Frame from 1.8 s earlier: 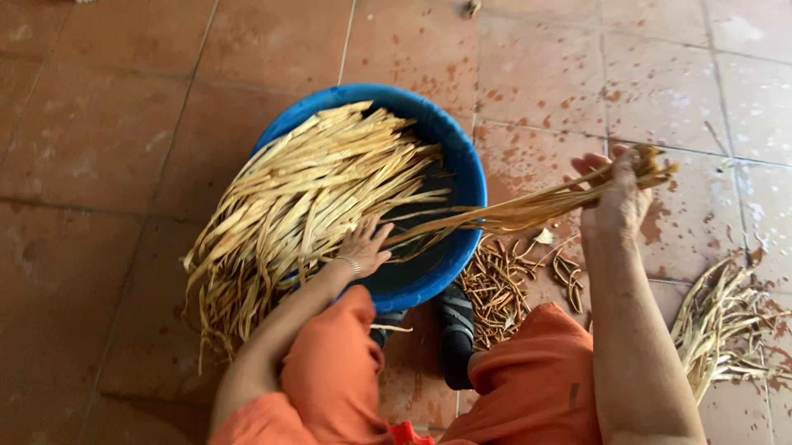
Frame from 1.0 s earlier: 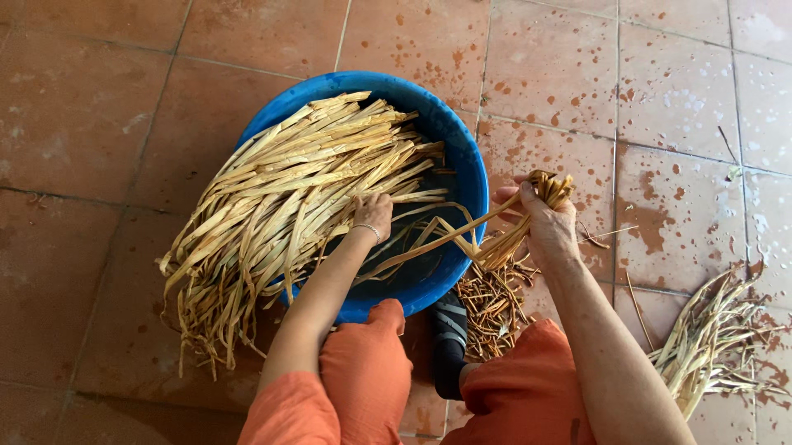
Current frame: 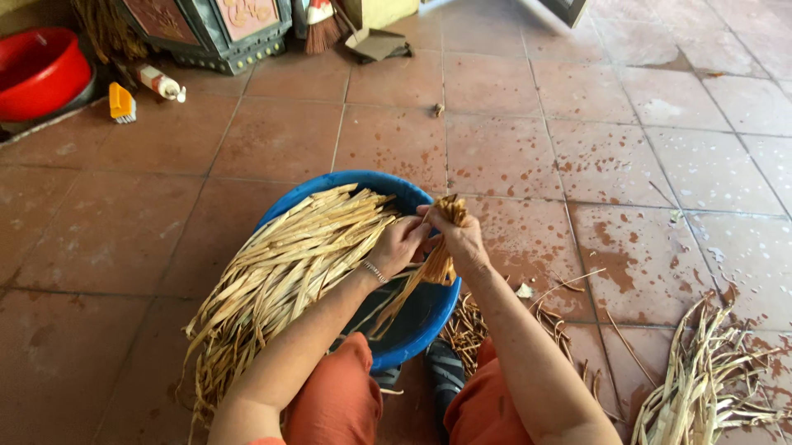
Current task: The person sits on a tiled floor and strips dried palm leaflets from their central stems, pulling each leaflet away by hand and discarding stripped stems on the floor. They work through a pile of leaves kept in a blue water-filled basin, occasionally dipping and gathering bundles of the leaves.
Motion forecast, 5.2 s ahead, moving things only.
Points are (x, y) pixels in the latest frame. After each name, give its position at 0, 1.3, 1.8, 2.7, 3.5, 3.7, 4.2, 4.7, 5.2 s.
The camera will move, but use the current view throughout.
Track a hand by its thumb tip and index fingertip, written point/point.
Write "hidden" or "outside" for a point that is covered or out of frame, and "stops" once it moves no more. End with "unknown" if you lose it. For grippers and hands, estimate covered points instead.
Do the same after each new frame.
bundle of dried leaf strips: (439, 253) (502, 267) (510, 279) (486, 287) (475, 273) (490, 286) (476, 282) (468, 279) (447, 262)
left hand: (424, 226)/(430, 231) (434, 280)/(427, 286) (390, 301)/(382, 306) (381, 278)/(380, 289) (378, 255)/(379, 235) (340, 329)/(340, 321) (390, 302)/(395, 289) (406, 253)/(403, 242) (433, 223)/(434, 224)
right hand: (434, 212)/(426, 210) (590, 218)/(586, 221) (639, 237)/(633, 241) (491, 236)/(484, 236) (507, 202)/(497, 205) (484, 227)/(476, 233) (480, 233)/(469, 240) (468, 223)/(462, 229) (440, 209)/(436, 205)

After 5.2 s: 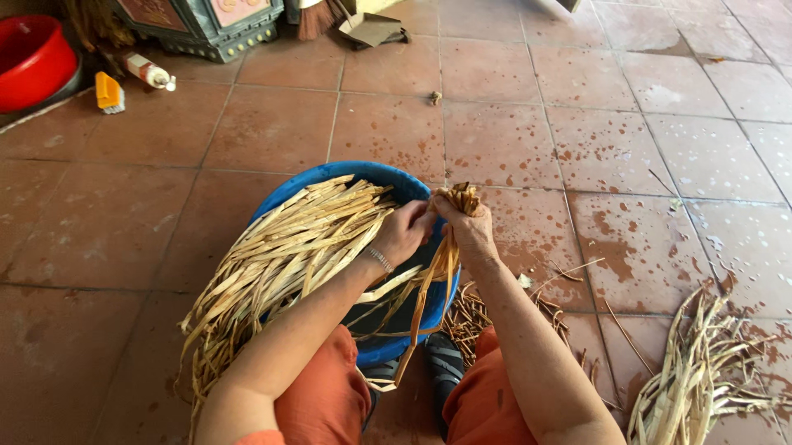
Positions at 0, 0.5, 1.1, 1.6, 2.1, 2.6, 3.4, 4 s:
bundle of dried leaf strips: (447, 253) (428, 260) (449, 240) (474, 252) (433, 265) (439, 260) (439, 261) (434, 255)
left hand: (432, 213)/(433, 215) (433, 209)/(429, 230) (430, 244)/(429, 252) (415, 253)/(415, 266) (396, 241)/(394, 235) (360, 232)/(355, 215) (370, 223)/(364, 219) (384, 234)/(395, 223)
right hand: (440, 200)/(436, 195) (437, 193)/(433, 195) (482, 186)/(486, 184) (497, 183)/(495, 183) (400, 239)/(393, 228) (405, 240)/(409, 231) (404, 238)/(404, 226) (403, 231)/(406, 222)

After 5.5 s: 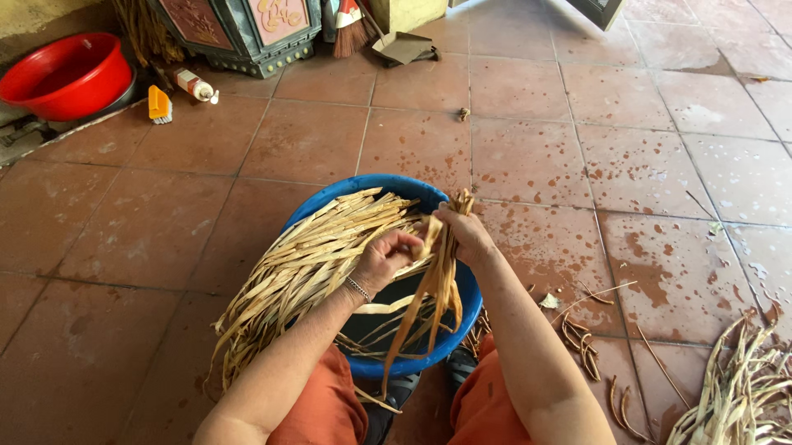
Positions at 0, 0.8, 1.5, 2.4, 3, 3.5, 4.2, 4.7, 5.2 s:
bundle of dried leaf strips: (442, 269) (447, 257) (466, 263) (536, 279) (550, 297) (566, 283) (514, 253) (488, 261) (469, 280)
dried leaf strip: hidden hidden hidden hidden hidden (407, 318) (397, 265) (385, 250) (356, 232)
left hand: (412, 254)/(418, 248) (425, 255)/(420, 256) (465, 238)/(462, 250) (453, 311)/(447, 319) (412, 340)/(404, 345) (383, 325)/(390, 328) (418, 243)/(418, 242) (406, 252)/(405, 222) (360, 223)/(365, 215)
right hand: (441, 204)/(432, 211) (450, 196)/(447, 195) (489, 194)/(485, 197) (674, 238)/(671, 234) (714, 268)/(706, 266) (696, 213)/(677, 216) (514, 179)/(512, 188) (458, 202)/(458, 203) (427, 252)/(424, 240)

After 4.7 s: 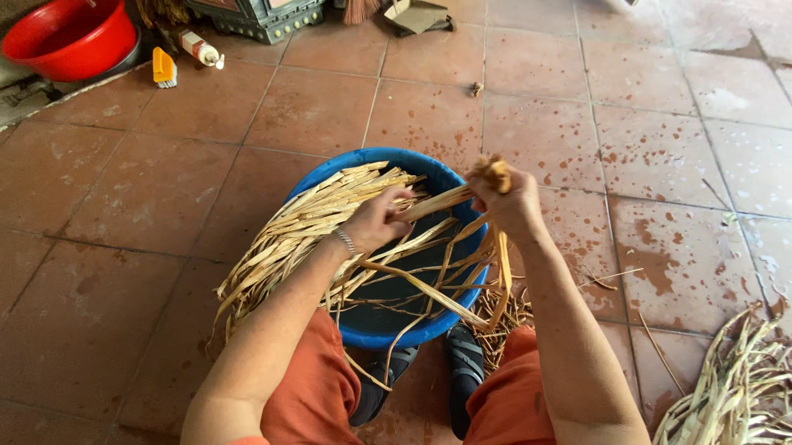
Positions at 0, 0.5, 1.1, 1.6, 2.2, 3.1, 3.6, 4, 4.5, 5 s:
bundle of dried leaf strips: (495, 241) (474, 260) (477, 256) (478, 257) (478, 258) (454, 255) (458, 254) (451, 246) stops
dried leaf strip: (390, 225) (361, 205) (373, 201) (380, 212) (382, 212) (376, 255) (377, 260) (387, 258) (411, 252) hidden
left hand: (411, 228)/(412, 198) (366, 196)/(371, 188) (383, 197)/(386, 194) (392, 208)/(390, 209) (402, 210)/(397, 197) (422, 222)/(420, 210) (408, 203)/(409, 202) (418, 209)/(424, 196) (426, 216)/(435, 206) (443, 197)/(447, 215)
right hand: (468, 179)/(468, 180) (432, 229)/(430, 218) (432, 221)/(431, 211) (436, 219)/(439, 213) (431, 220)/(433, 214) (425, 219)/(429, 210) (418, 208)/(418, 201) (438, 183)/(440, 184) (447, 186)/(452, 184) (449, 180)/(441, 184)

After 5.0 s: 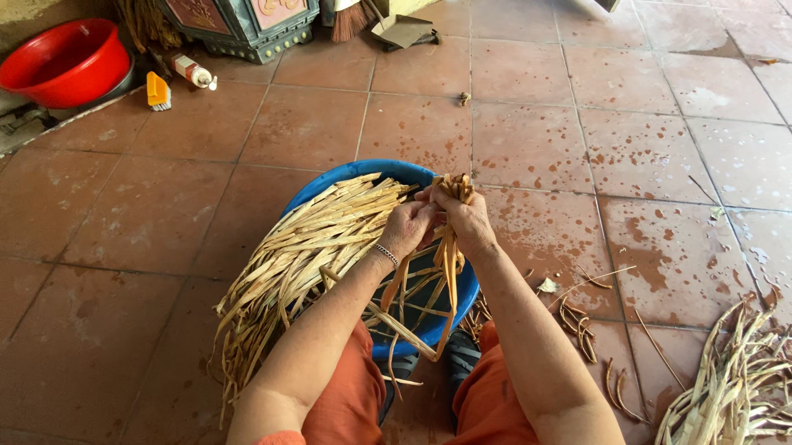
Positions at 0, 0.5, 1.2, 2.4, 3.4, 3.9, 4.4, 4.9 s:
bundle of dried leaf strips: (447, 251) (478, 233) (532, 268) (553, 184) (514, 139) (484, 207) (405, 312) (399, 326)
left hand: (433, 205)/(438, 222) (464, 233)/(464, 246) (448, 298)/(440, 308) (481, 263)/(466, 247) (456, 211)/(453, 204) (358, 258)/(343, 220) (354, 351)/(366, 325) (352, 339)/(353, 335)
right hand: (438, 188)/(431, 192) (503, 174)/(506, 172) (644, 220)/(637, 221) (764, 79)/(717, 97) (678, 53)/(642, 86) (525, 165)/(531, 167) (431, 310)/(425, 292) (428, 308)/(427, 296)

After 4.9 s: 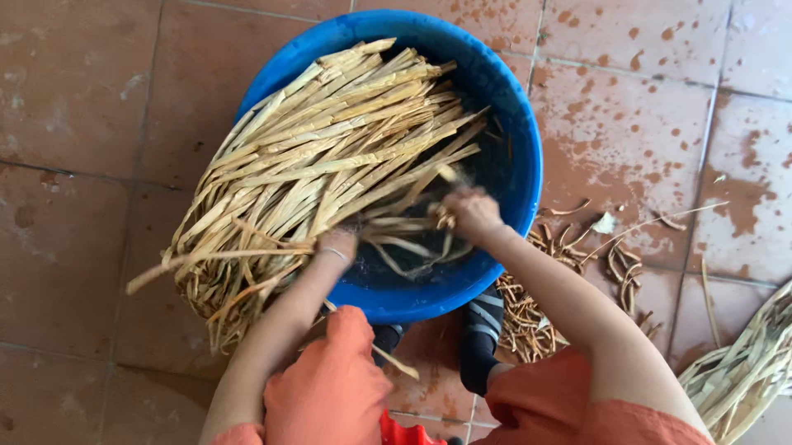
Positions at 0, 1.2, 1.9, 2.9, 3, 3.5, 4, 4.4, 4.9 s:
bundle of dried leaf strips: (408, 225) (615, 27) (726, 278) (712, 440) (717, 409) stops
dried leaf strip: hidden hidden hidden hidden hidden hidden hidden (411, 155) (438, 132)
left hand: (353, 239)/(355, 232) (465, 165)/(458, 151) (447, 154)/(465, 132) (425, 186)/(435, 181) (400, 172)/(407, 166) (372, 177)/(379, 167) (359, 173)/(359, 166) (369, 206)/(373, 192) (397, 164)/(404, 164)
right hand: (446, 216)/(446, 200) outside outside outside outside outside/(594, 442) (586, 376)/(603, 359) (539, 265)/(546, 241) (472, 167)/(459, 166)

